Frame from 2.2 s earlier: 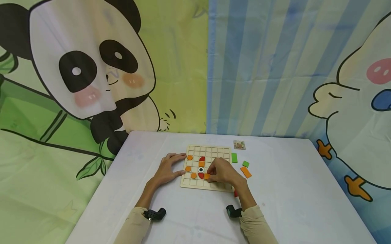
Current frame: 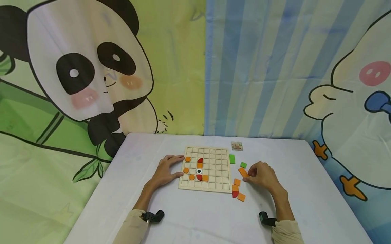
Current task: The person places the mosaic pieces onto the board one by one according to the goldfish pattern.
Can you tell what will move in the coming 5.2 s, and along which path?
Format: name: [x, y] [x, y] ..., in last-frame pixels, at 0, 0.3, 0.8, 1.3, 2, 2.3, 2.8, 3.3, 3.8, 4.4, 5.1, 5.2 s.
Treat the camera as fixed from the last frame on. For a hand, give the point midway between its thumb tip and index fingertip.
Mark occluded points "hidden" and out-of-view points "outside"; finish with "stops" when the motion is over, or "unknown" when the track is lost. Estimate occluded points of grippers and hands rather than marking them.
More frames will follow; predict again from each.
orange square tile: [246, 176] [246, 176] [245, 177] [244, 177] [240, 177] [238, 176] [235, 176] [233, 176] [228, 176] [222, 175] [214, 173] [213, 173]
right hand: [246, 179] [246, 179] [246, 179] [244, 179] [240, 178] [238, 177] [235, 177] [232, 178] [228, 178] [222, 176] [213, 174] [212, 174]

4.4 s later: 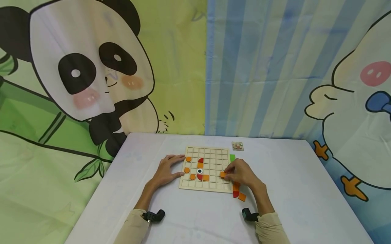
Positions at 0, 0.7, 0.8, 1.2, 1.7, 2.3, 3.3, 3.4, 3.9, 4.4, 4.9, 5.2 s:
orange square tile: [223, 175] [215, 173] [214, 173] [210, 172] [208, 171] stops
right hand: [223, 176] [214, 174] [213, 174] [209, 173] [207, 173] [205, 173] [208, 171] [211, 171] [226, 169] [236, 171] [242, 173] [243, 174]

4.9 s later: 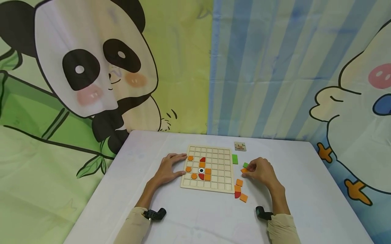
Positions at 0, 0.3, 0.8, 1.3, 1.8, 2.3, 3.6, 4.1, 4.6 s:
orange square tile: [244, 170] [244, 171] [243, 171] [242, 170] [239, 169] [234, 169] [223, 167] [219, 167] [215, 166]
right hand: [244, 174] [245, 174] [245, 174] [243, 172] [239, 171] [234, 171] [222, 169] [219, 168] [215, 167]

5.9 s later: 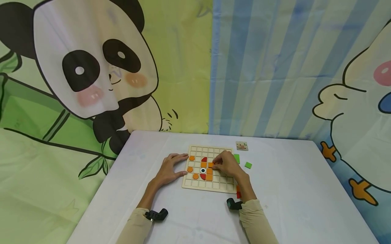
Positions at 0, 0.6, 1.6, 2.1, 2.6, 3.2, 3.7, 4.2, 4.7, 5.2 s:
right hand: [210, 166] [209, 166] [218, 167] [228, 171] [238, 176] [242, 183] [241, 182] [240, 181] stops

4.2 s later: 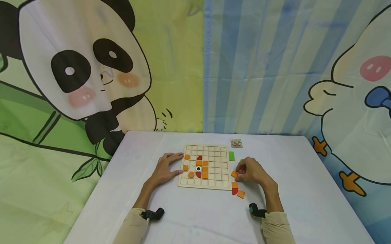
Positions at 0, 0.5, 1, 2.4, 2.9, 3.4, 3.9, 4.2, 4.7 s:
orange square tile: [235, 174] [234, 173] [235, 173] [228, 172] [224, 173] [221, 173] [218, 174] [216, 175] [213, 176]
right hand: [235, 178] [235, 176] [236, 175] [228, 174] [225, 175] [222, 175] [218, 176] [216, 177] [212, 178]

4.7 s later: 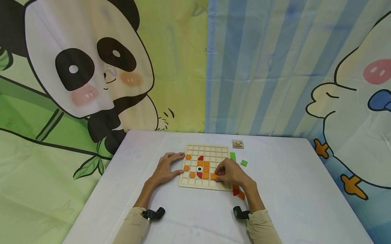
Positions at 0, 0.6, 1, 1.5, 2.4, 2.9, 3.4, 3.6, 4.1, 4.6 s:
orange square tile: [236, 186] [236, 186] [236, 186] [236, 186] [235, 180] [236, 179] [236, 178] [237, 178] [235, 176] [231, 173]
right hand: [213, 178] [212, 178] [217, 178] [231, 182] [236, 181] [237, 182] [237, 181] [238, 180] [236, 178] [231, 174]

